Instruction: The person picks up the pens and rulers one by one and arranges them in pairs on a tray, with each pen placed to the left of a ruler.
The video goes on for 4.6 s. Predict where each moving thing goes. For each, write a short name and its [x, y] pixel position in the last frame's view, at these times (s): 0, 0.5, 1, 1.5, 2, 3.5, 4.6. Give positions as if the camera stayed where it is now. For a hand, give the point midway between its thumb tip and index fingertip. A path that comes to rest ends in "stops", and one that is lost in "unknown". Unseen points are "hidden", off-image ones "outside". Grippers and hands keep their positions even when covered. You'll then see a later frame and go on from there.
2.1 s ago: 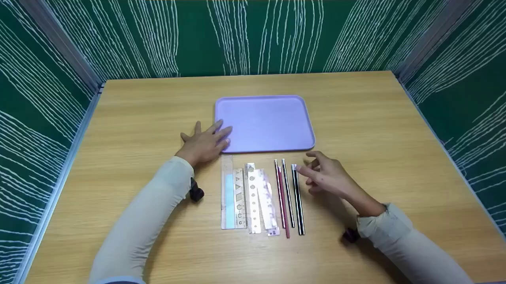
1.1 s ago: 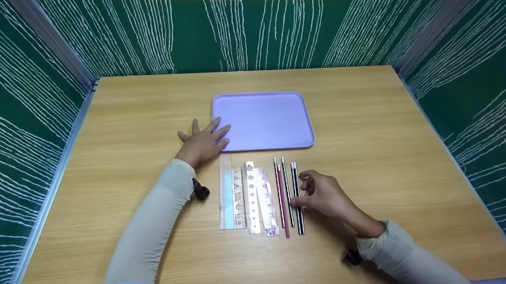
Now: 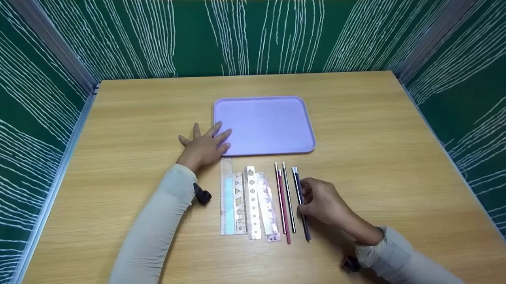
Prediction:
dark blue striped pencil: [303, 203] [306, 199] [303, 190] [297, 180] [290, 168] [258, 134] [237, 124]
right hand: [309, 196] [310, 191] [309, 184] [303, 173] [296, 161] [265, 128] [245, 117]

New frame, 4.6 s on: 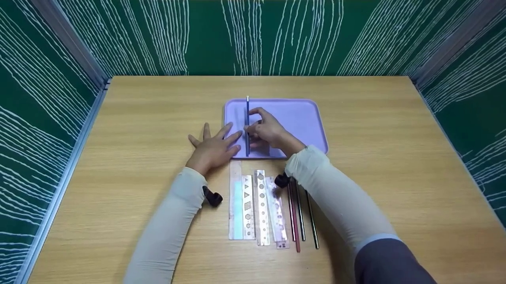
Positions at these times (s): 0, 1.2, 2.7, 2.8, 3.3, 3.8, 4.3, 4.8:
right hand: [256, 119] [254, 127] [274, 144] [275, 147] [278, 159] [279, 175] [280, 184] [280, 187]

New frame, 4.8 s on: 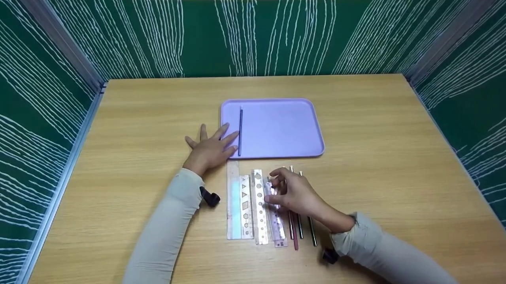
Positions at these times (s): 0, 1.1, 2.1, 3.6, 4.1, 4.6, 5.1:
clear plastic ruler: [273, 207] [274, 207] [274, 201] [269, 179] [262, 164] [257, 155] [255, 140]
right hand: [277, 186] [280, 194] [279, 186] [277, 171] [271, 158] [267, 149] [265, 134]

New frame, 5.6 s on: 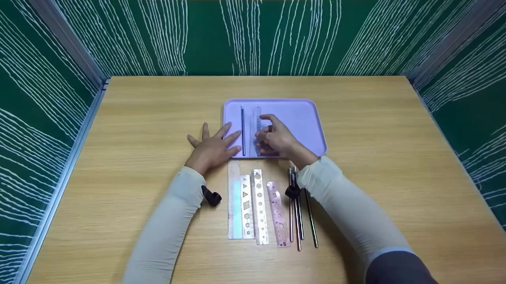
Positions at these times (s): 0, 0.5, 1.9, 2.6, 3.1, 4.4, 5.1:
right hand: [267, 124] [265, 124] [264, 130] [287, 133] [303, 154] [317, 189] [320, 197]

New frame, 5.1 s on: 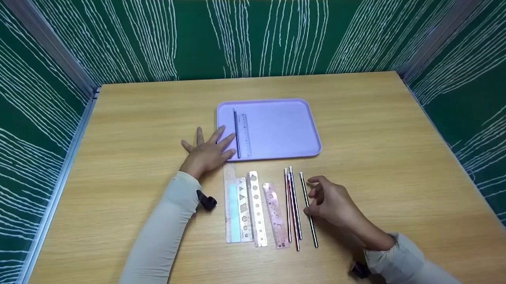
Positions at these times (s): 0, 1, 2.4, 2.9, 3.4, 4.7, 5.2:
dark green striped pencil: [308, 209] [314, 209] [299, 187] [287, 163] [275, 153] [256, 130] [253, 129]
right hand: [316, 195] [319, 196] [304, 176] [295, 154] [283, 145] [263, 122] [261, 122]

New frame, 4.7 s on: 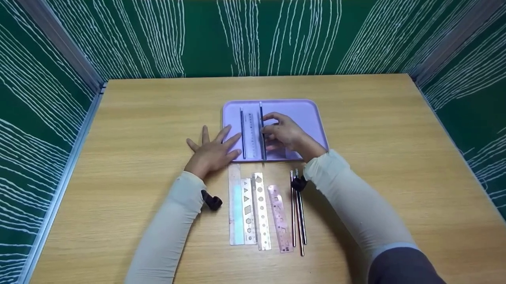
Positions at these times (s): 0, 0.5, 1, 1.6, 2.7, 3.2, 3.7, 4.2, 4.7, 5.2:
right hand: [271, 123] [268, 123] [267, 128] [266, 127] [275, 134] [280, 145] [285, 161] [287, 176] [286, 191] [288, 197]

